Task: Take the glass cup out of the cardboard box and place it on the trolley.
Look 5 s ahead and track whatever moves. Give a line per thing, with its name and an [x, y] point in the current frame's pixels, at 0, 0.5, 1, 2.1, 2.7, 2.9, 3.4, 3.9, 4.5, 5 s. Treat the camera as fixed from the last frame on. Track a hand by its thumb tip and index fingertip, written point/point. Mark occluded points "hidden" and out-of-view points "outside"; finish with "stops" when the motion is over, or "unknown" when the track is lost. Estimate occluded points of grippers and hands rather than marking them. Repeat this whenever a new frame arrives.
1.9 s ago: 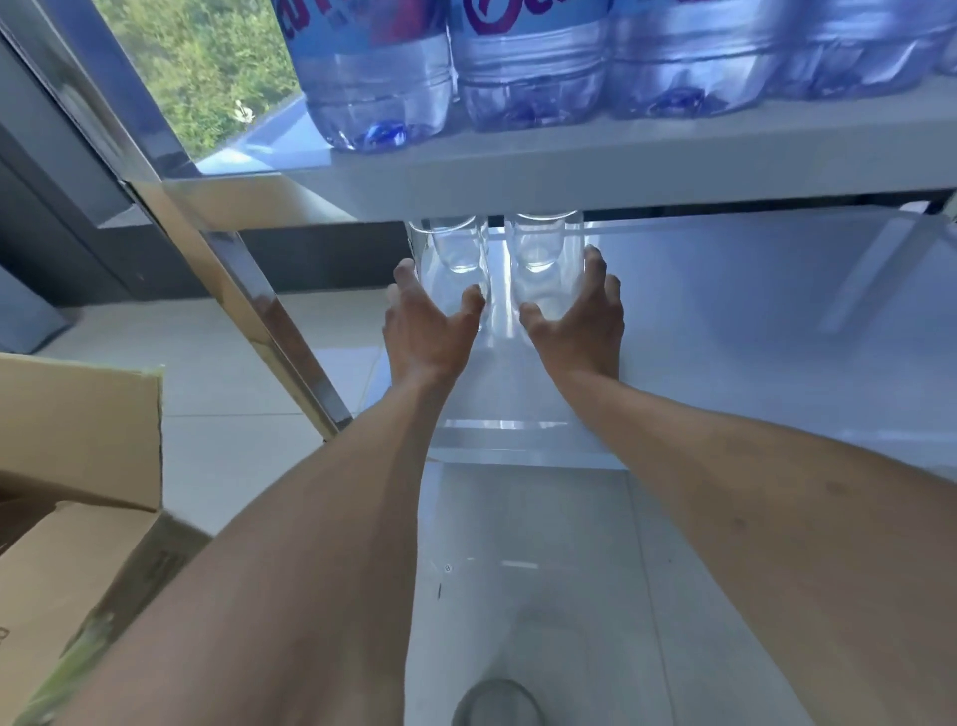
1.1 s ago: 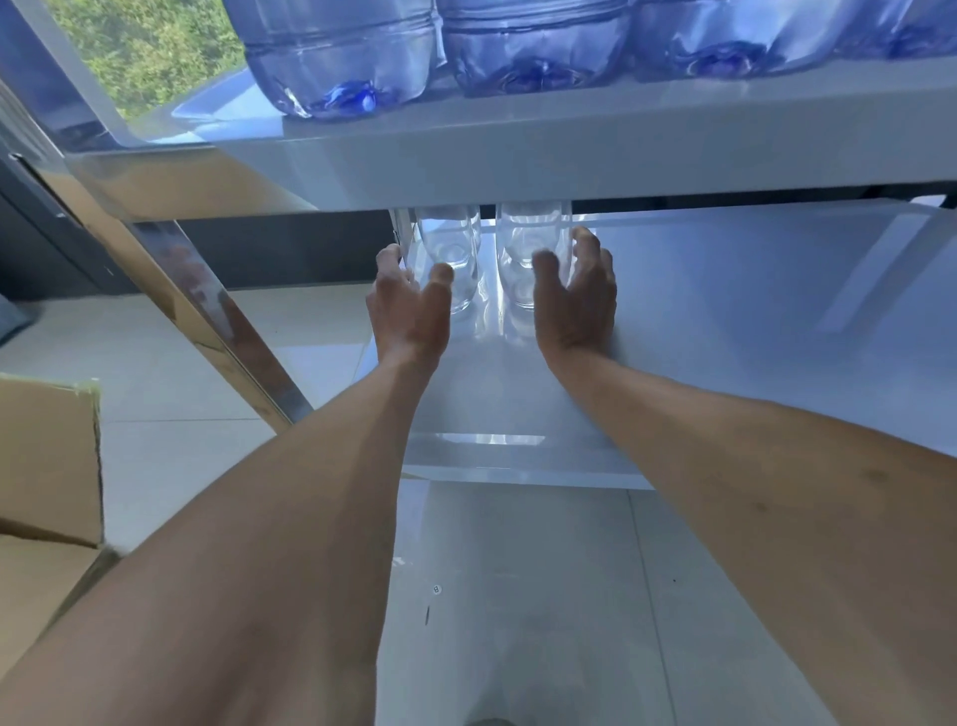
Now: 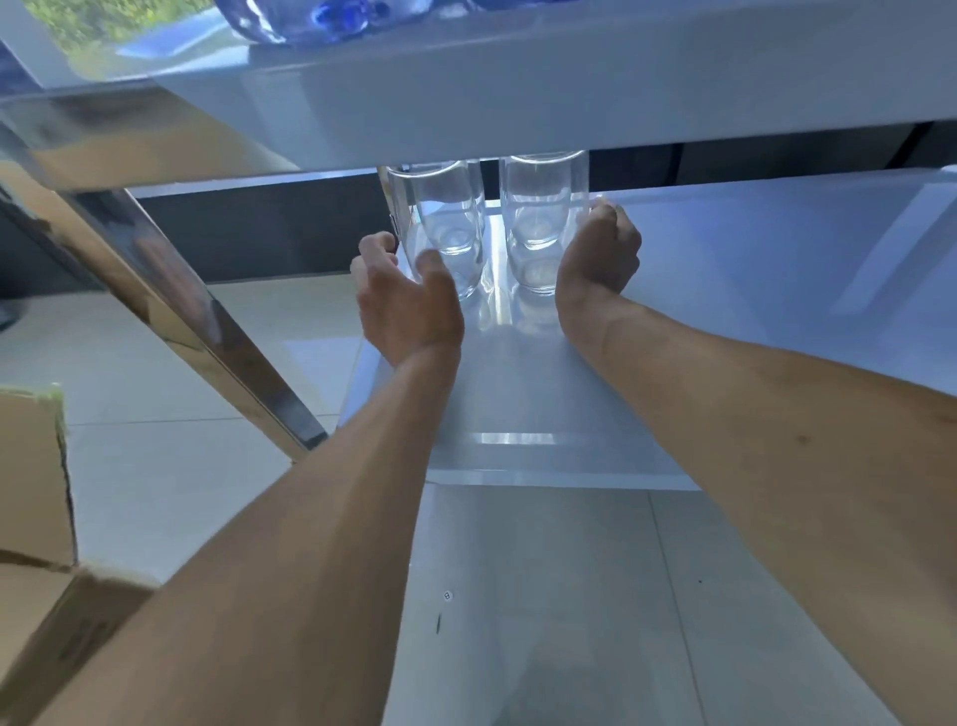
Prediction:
clear glass cup: [444, 228] [442, 225] [444, 233] [446, 261] stops
clear glass cup: [543, 222] [537, 221] [522, 228] [518, 256] stops
left hand: [418, 261]/[403, 244] [456, 268]/[379, 230] [445, 271]/[406, 246] [454, 308]/[400, 242] [466, 347]/[419, 293] [417, 417]/[400, 382] unknown
right hand: [597, 224]/[569, 227] [580, 232]/[567, 238] [569, 228]/[549, 235] [592, 213]/[586, 207] [559, 285]/[576, 240] [585, 339]/[623, 304] unknown

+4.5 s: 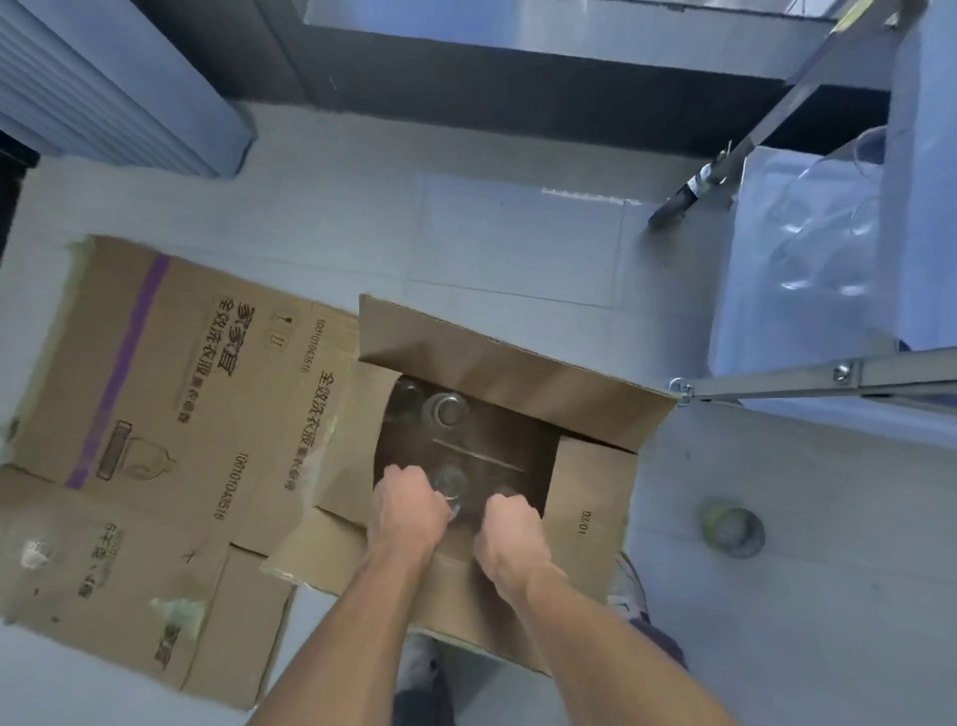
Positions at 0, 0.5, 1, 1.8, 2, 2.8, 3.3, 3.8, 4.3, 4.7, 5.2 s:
clear glass cup: [447, 486] [448, 483] [436, 479] [513, 432] [706, 509] [909, 442] [885, 405] [869, 389] [855, 375] [859, 347] [849, 340]
clear glass cup: [502, 495] [506, 490] [520, 480] [637, 477] [801, 532] outside outside [948, 412] [935, 400] [942, 401] [940, 384]
left hand: [427, 490]/[417, 493] [460, 491]/[445, 494] [439, 497]/[441, 491] [531, 455]/[522, 477] [723, 554]/[721, 580] [921, 490]/[927, 496] [888, 431]/[904, 392] [883, 391]/[909, 375] [876, 367]/[908, 352] [906, 370]/[856, 322] [877, 363]/[833, 325]
right hand: [494, 535]/[490, 523] [490, 505]/[494, 503] [509, 491]/[508, 485] [677, 493]/[658, 474] [852, 551]/[821, 522] outside outside [929, 412]/[945, 378] [950, 372]/outside [954, 360]/outside [894, 363]/outside

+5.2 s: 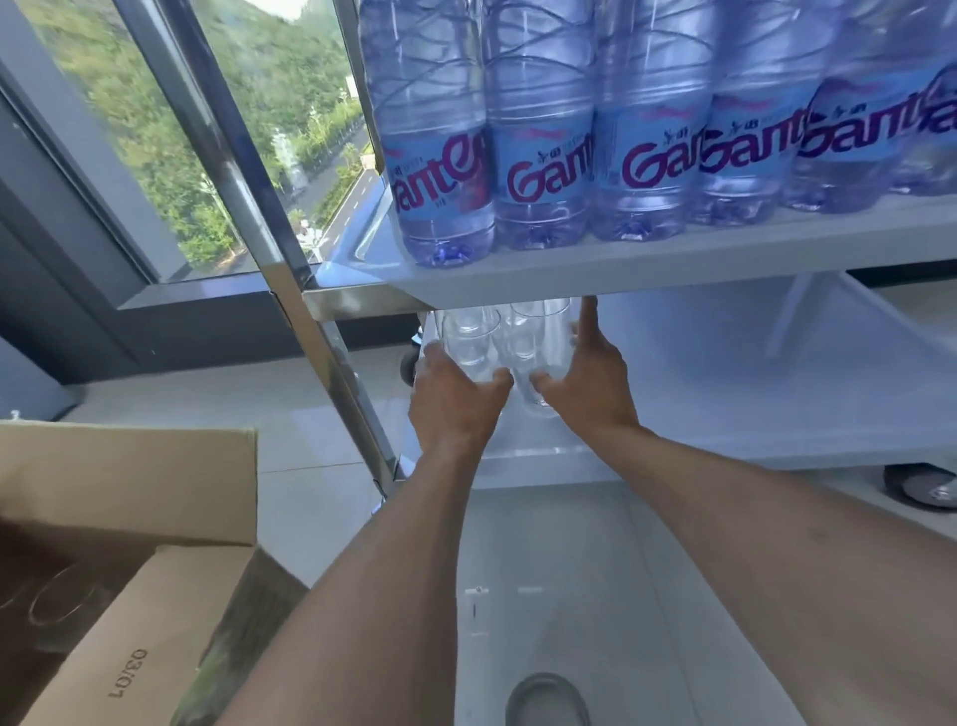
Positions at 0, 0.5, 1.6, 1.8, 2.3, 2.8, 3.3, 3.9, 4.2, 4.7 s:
clear glass cup: [540, 356] [528, 355] [520, 359] stops
left hand: [499, 367]/[444, 348] [483, 353]/[424, 328] [398, 334]/[405, 346] [409, 316]/[431, 335] [422, 348]/[412, 351] [380, 442]/[395, 461] outside outside outside outside
right hand: [531, 371]/[592, 288] [518, 370]/[558, 319] [589, 315]/[600, 310] [582, 304]/[583, 311] [570, 347]/[575, 344] [549, 437]/[561, 444] outside outside outside/[25, 710] [42, 695]/[70, 710]

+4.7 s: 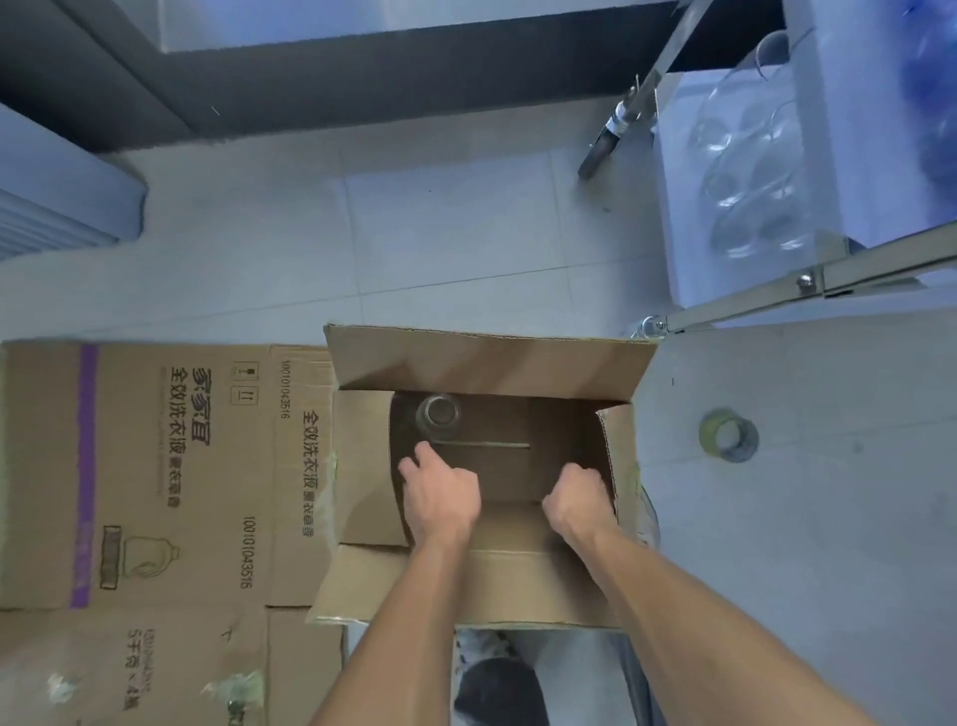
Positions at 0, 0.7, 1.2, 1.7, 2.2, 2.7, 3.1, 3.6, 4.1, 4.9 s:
clear glass cup: [438, 415] [438, 413] [438, 413] [448, 417] [454, 418] [710, 434] outside [874, 369] [853, 335] [826, 300]
clear glass cup: hidden [569, 485] [552, 463] [547, 424] [586, 444] [851, 471] outside outside outside [867, 286]
left hand: [446, 474]/[420, 448] [459, 423]/[441, 424] [455, 432]/[445, 430] [457, 441]/[452, 425] [465, 438]/[462, 431] [735, 469]/[735, 468] outside [904, 406]/[893, 385] [877, 377]/[873, 353] [821, 337]/[830, 305]
right hand: [559, 494]/[563, 493] [565, 506]/[573, 507] [562, 468]/[556, 459] [554, 432]/[545, 418] [591, 440]/[592, 434] [896, 482]/[871, 466] outside outside outside [902, 292]/[902, 245]

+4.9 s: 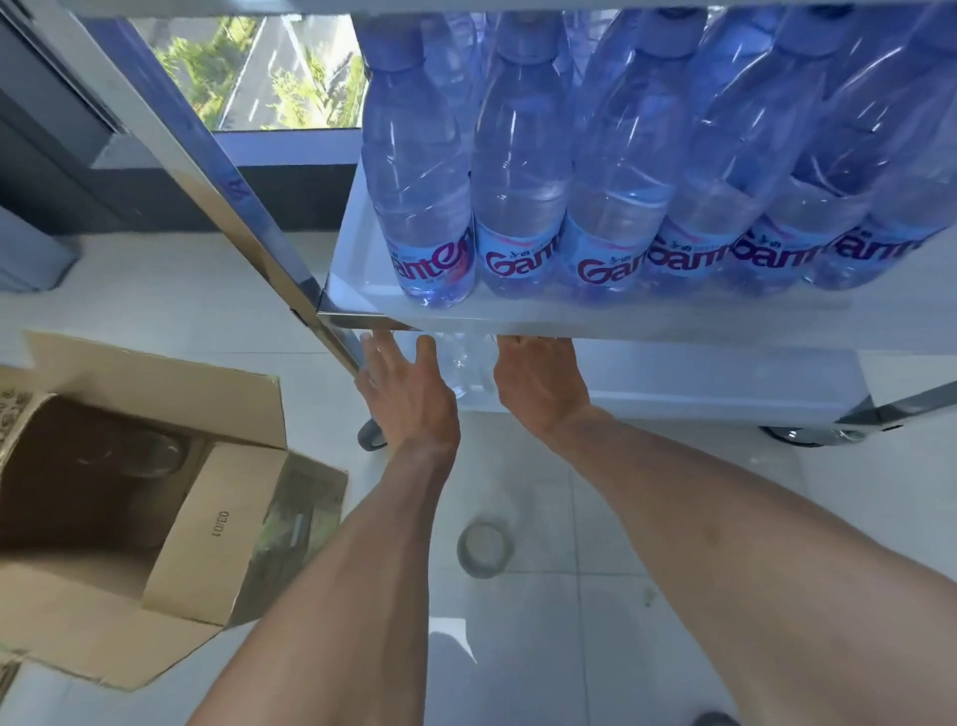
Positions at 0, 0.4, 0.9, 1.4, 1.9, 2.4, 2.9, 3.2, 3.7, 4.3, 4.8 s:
clear glass cup: [434, 359] [432, 347] [426, 352] [435, 348] [446, 347] [447, 348] [447, 349] [444, 340] [445, 345] [446, 337] [443, 345]
clear glass cup: [501, 359] [486, 348] [490, 351] [498, 340] [503, 339] [504, 343] [504, 343] [504, 337] [504, 336] [499, 337] [495, 345]
left hand: [415, 390]/[422, 359] [422, 354]/[421, 306] [413, 360]/[420, 332] [449, 360]/[415, 353] [457, 389]/[418, 347] [414, 389]/[406, 382] [438, 388]/[410, 368] [456, 373]/[423, 355] [418, 368]/[399, 356] [442, 371]/[420, 359] [405, 419]/[384, 415]
right hand: [515, 364]/[506, 319] [489, 349]/[478, 296] [484, 344]/[489, 331] [480, 349]/[538, 308] [483, 360]/[532, 329] [545, 357]/[545, 331] [539, 375]/[542, 353] [519, 381]/[529, 357] [550, 338]/[544, 322] [533, 339]/[508, 354] [518, 394]/[541, 364]

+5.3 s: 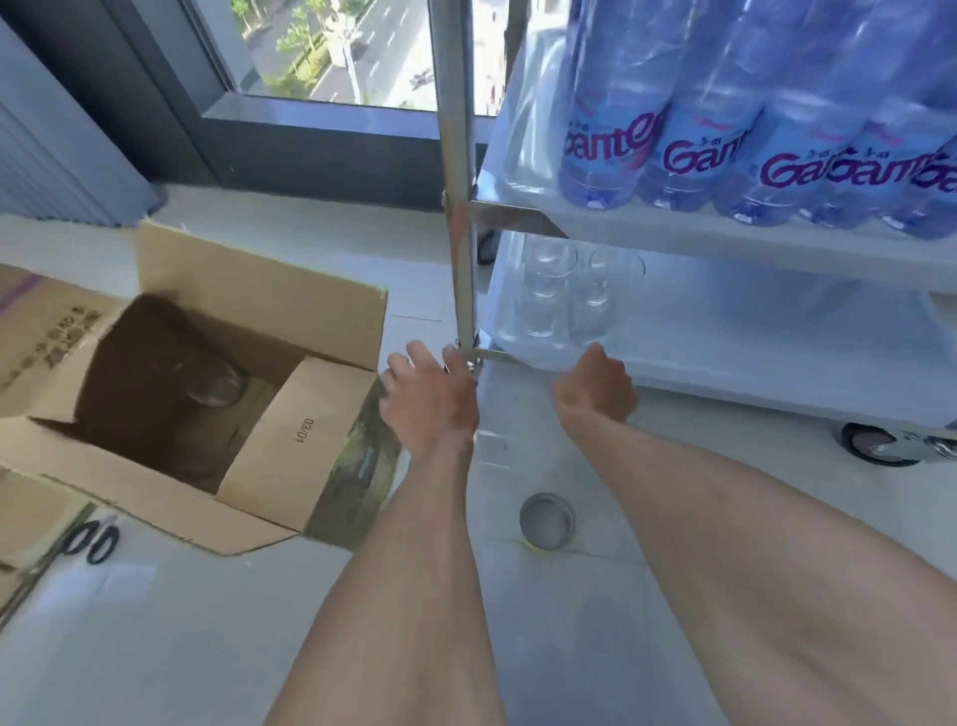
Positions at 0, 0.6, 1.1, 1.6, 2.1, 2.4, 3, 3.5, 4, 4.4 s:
clear glass cup: [209, 379] [209, 379] [209, 379] [209, 379] [209, 379] [206, 390] [181, 385] [180, 304] [446, 385] [682, 483]
left hand: [439, 346]/[422, 355] [72, 401]/[71, 404] [124, 288]/[127, 311] [139, 344]/[106, 340] [167, 364]/[180, 397] [178, 362]/[200, 391] [127, 350]/[126, 374] [117, 247]/[84, 282] [280, 389]/[316, 334] [693, 511]/[652, 388]
right hand: [580, 375]/[588, 364] [255, 354]/[254, 354] [211, 303]/[214, 306] [234, 371]/[257, 373] [238, 405]/[261, 408] [249, 396]/[272, 400] [198, 335]/[205, 349] [188, 280]/[189, 289] [476, 355]/[475, 357] [805, 449]/[803, 472]

